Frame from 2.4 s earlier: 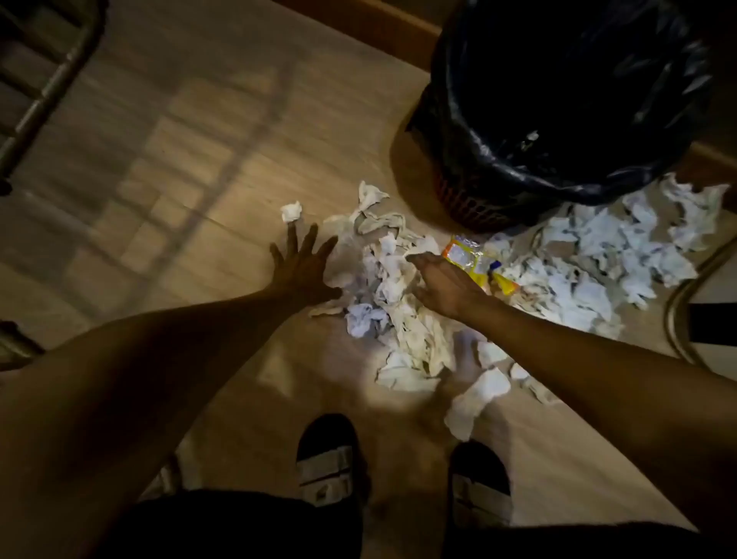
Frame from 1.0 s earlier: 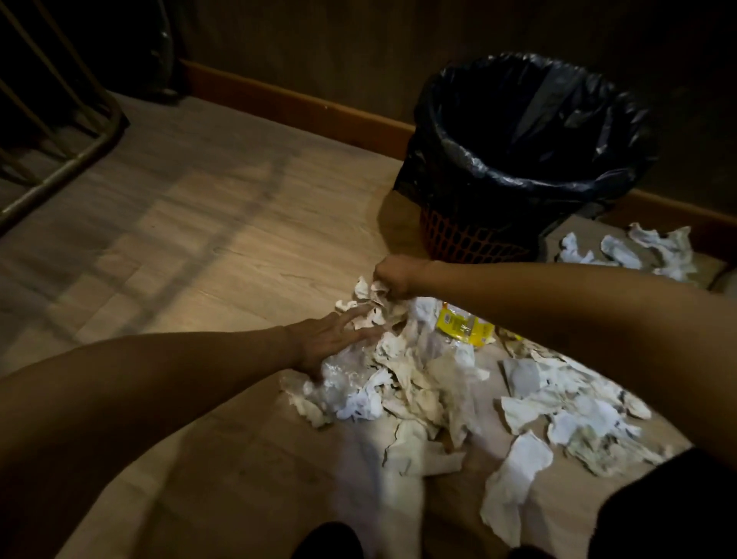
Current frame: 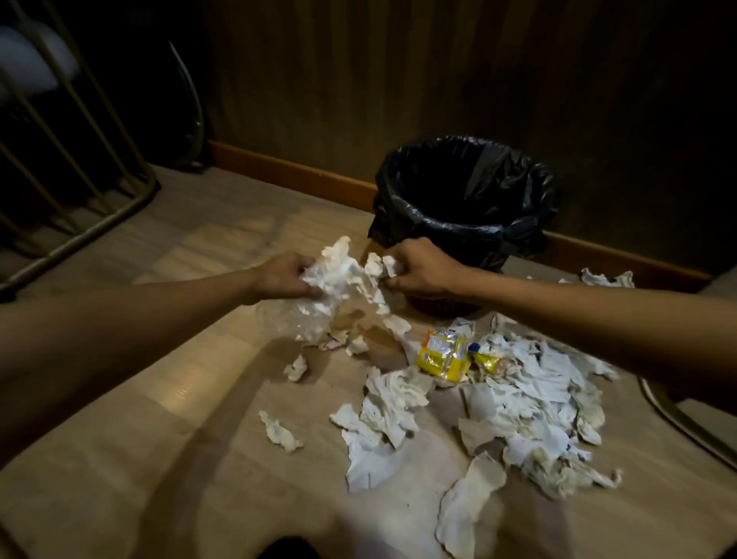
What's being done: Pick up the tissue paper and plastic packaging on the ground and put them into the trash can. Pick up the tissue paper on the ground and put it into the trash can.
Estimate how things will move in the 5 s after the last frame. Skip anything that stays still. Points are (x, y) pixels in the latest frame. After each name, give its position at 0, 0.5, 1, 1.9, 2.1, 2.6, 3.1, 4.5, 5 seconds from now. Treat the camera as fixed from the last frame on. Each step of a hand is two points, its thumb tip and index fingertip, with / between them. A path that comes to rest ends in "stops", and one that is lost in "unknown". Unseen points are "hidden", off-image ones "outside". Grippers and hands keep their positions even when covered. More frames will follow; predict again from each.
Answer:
white tissues with clear plastic wrap: (326, 288) (366, 158) (464, 187) (443, 207) stops
small crumpled tissue wad: (380, 272) (461, 173) hidden hidden hidden hidden hidden hidden hidden
bunch of white tissues: (382, 417) (382, 417) (382, 417) (382, 417) (382, 417) (382, 417) (382, 417) (386, 375) (378, 376)
left hand: (325, 295)/(323, 284) (379, 168)/(369, 153) (478, 180)/(461, 154) (282, 360)/(294, 342) (268, 414)/(281, 399) (291, 387)/(290, 382) (332, 390)/(349, 360) (370, 378)/(389, 351) unknown
right hand: (384, 282)/(395, 279) (466, 176)/(469, 158) (555, 189)/(535, 182) (373, 339)/(361, 322) (364, 346)/(356, 335) (341, 340)/(322, 331) (383, 335)/(397, 329) unknown

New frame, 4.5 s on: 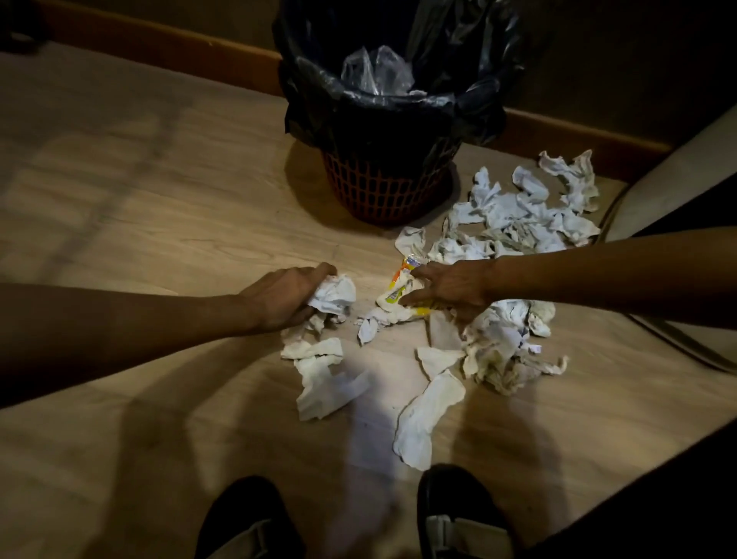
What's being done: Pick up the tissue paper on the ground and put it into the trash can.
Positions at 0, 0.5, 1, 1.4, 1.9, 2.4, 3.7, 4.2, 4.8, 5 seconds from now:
bunch of white tissues: (326, 305) (316, 306) (307, 306) (270, 210) (232, 55) outside (394, 80) stops
yellow plastic packaging with tissues: hidden hidden (376, 238) (327, 134) outside (438, 3) hidden hidden hidden hidden

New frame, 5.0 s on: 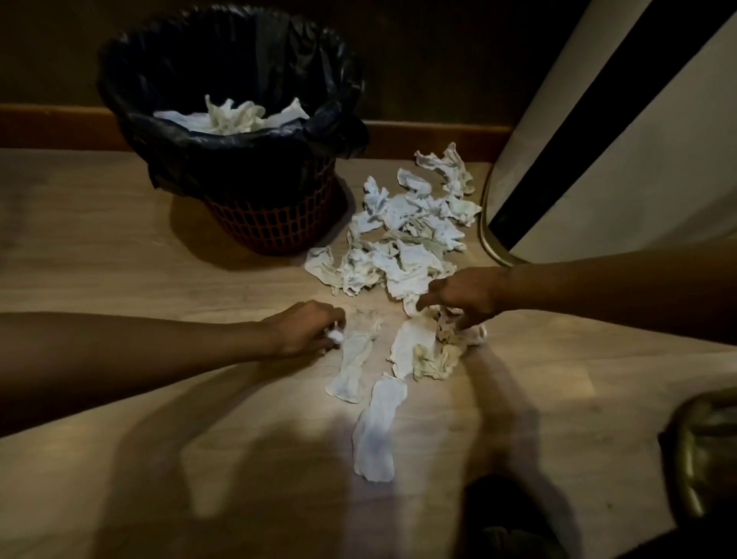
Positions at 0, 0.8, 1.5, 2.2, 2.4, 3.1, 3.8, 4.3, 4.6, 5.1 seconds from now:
bunch of long white tissues: (378, 426) (383, 389) (363, 325) (375, 302) (379, 283) outside (253, 105) stops
bunch of crumpled white tissues: (435, 340) (424, 258) (420, 284) (446, 257) (442, 227) outside outside (267, 66) (268, 104) (268, 104)
left hand: (338, 343)/(338, 331) (386, 391)/(402, 371) (363, 321)/(361, 307) (370, 311)/(367, 294) (379, 278)/(376, 245) outside outside (286, 74)/(288, 50) (378, 184)/(378, 172) (400, 223)/(387, 199)
right hand: (459, 327)/(420, 305) (437, 252)/(422, 235) (455, 290)/(434, 275) (487, 266)/(475, 253) (479, 233)/(474, 221) (454, 16)/outside (276, 8)/outside (340, 25)/outside (452, 144)/(448, 136) (464, 201)/(467, 186)

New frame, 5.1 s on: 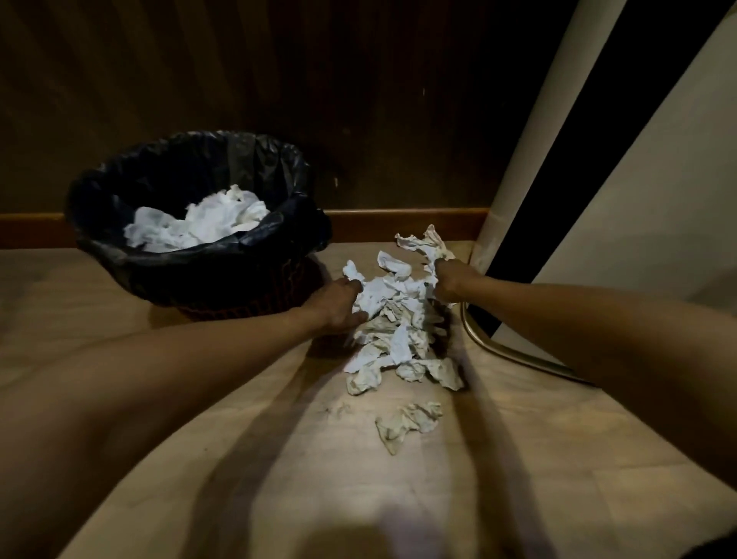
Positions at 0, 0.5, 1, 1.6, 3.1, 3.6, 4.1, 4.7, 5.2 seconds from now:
clump of crumpled tissues: (380, 311) (380, 312) (369, 321) (371, 347) (346, 370) (355, 343) (237, 170) (169, 220) (169, 220)
twisted crumpled tissues: (430, 248) (422, 246) (394, 265) (412, 284) (433, 387) (417, 287) (365, 159) (257, 146) (220, 202)
left hand: (368, 314)/(357, 288) (369, 322)/(366, 301) (346, 319)/(355, 304) (371, 361)/(382, 342) (340, 392)/(346, 382) (352, 346)/(341, 333) (232, 171)/(218, 150) (107, 174)/(120, 156) (167, 278)/(191, 273)
right hand: (437, 286)/(441, 271) (420, 261)/(426, 238) (403, 247)/(407, 258) (413, 275)/(427, 276) (457, 399)/(444, 387) (421, 302)/(421, 283) (349, 158)/(354, 140) (236, 110)/(251, 132) (235, 124)/(242, 106)

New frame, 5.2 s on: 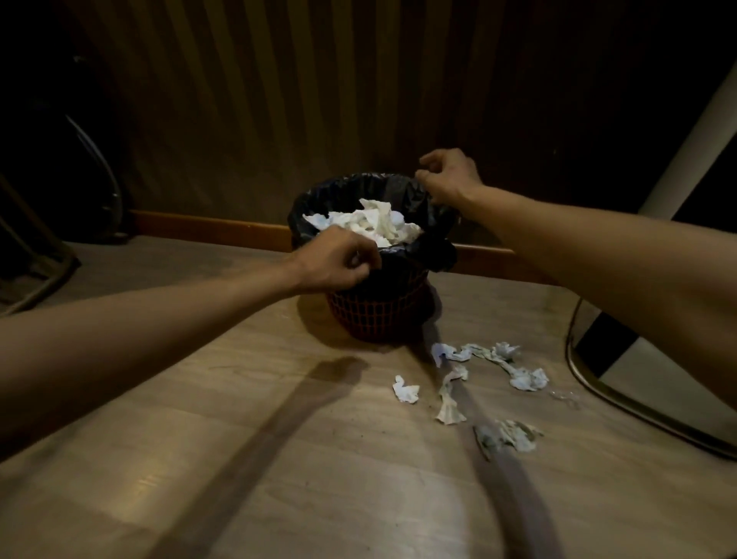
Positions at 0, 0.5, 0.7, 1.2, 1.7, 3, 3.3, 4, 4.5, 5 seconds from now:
small white tissue scraps: (428, 395) (428, 395) (428, 395) (411, 397) (455, 392) (454, 375) (446, 390) (445, 293) (347, 198) (339, 227)
stained tissue scraps: (512, 365) (512, 365) (512, 365) (505, 361) (531, 367) hidden (527, 424) (504, 266) (414, 173) (378, 178)
left hand: (365, 264)/(377, 263) (385, 362)/(403, 341) (396, 374)/(411, 362) (401, 397)/(401, 388) (444, 398)/(442, 388) (452, 373)/(455, 363) (439, 376)/(442, 374) (440, 289)/(441, 273) (353, 208)/(351, 195) (311, 204)/(316, 195)
right hand: (418, 170)/(421, 159) (513, 324)/(511, 306) (522, 356)/(500, 329) (518, 375)/(518, 367) (556, 376)/(537, 362) unknown

